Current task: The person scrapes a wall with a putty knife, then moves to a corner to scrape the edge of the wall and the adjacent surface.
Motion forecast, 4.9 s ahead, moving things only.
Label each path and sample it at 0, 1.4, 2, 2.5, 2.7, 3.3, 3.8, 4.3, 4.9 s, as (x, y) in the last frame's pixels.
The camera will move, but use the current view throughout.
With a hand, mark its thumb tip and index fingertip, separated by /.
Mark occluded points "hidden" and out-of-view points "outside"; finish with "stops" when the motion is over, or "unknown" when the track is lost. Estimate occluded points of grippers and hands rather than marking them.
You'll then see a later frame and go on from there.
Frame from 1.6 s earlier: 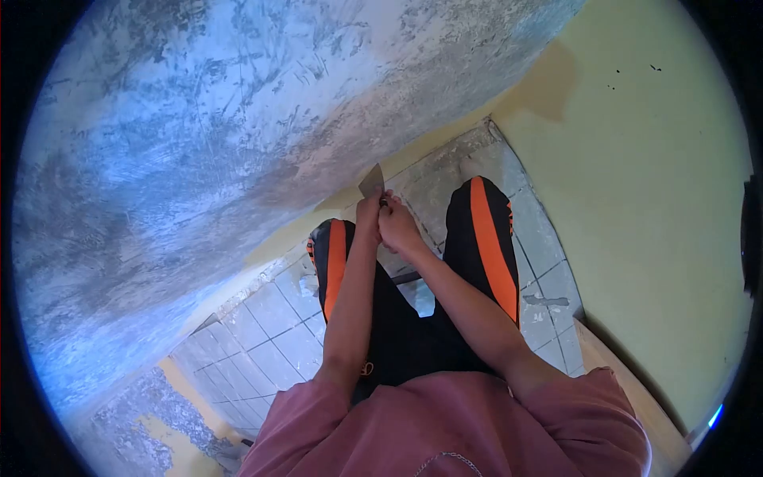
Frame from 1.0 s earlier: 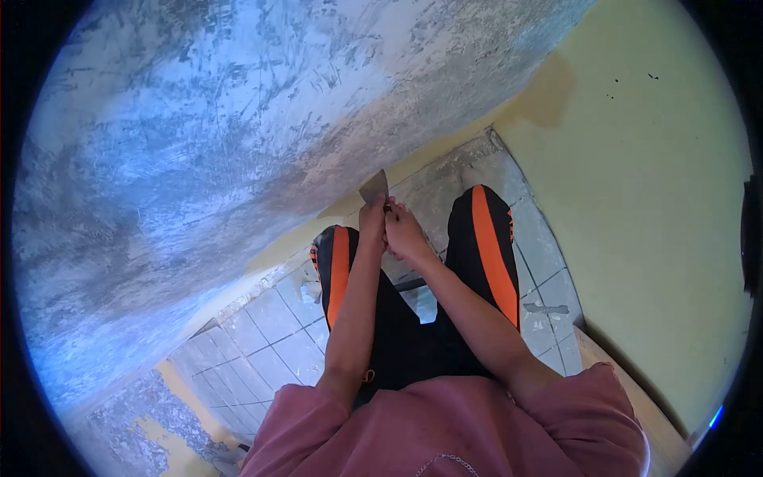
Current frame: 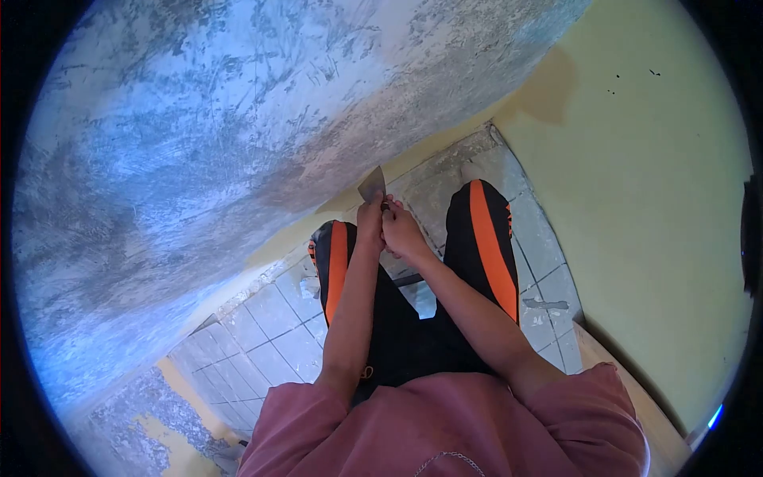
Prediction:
metal putty knife with black handle: (377, 191) (370, 193) (370, 194) (372, 195) (371, 193) (400, 188) (386, 188) stops
left hand: (379, 191)/(390, 197) (375, 194)/(382, 203) (372, 195)/(379, 203) (375, 191)/(383, 197) (373, 192)/(382, 200) (395, 185)/(414, 198) (400, 180)/(417, 183) (398, 174)/(420, 180) (406, 176)/(411, 180)
right hand: (387, 211)/(382, 206) (380, 219)/(383, 203) (378, 219)/(380, 205) (385, 214)/(384, 205) (382, 212)/(382, 197) (417, 210)/(421, 190) (404, 215)/(402, 192) (408, 205)/(403, 185) (395, 211)/(397, 194)

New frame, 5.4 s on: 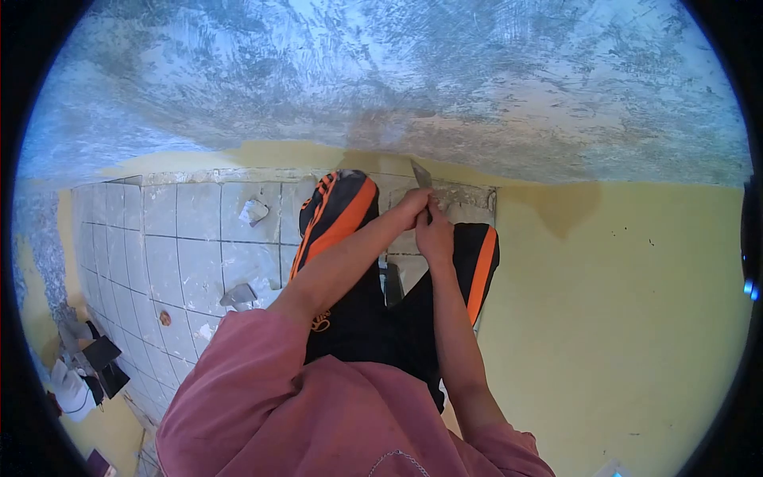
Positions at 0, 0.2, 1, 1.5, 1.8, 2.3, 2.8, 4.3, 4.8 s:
metal putty knife with black handle: (424, 181) (419, 179) (417, 200) (440, 180) (437, 175) (437, 179) (437, 176) (433, 174) (427, 174)
left hand: (431, 189)/(436, 196) (423, 183)/(431, 191) (406, 216)/(413, 221) (449, 181)/(451, 187) (443, 180)/(444, 177) (438, 178)/(443, 186) (437, 174)/(444, 187) (437, 174)/(437, 188) (427, 175)/(429, 188)
right hand: (425, 213)/(433, 196) (415, 210)/(429, 189) (419, 213)/(426, 202) (449, 208)/(450, 193) (448, 200)/(450, 188) (436, 210)/(442, 191) (439, 204)/(445, 188) (426, 204)/(436, 191) (420, 198)/(430, 185)

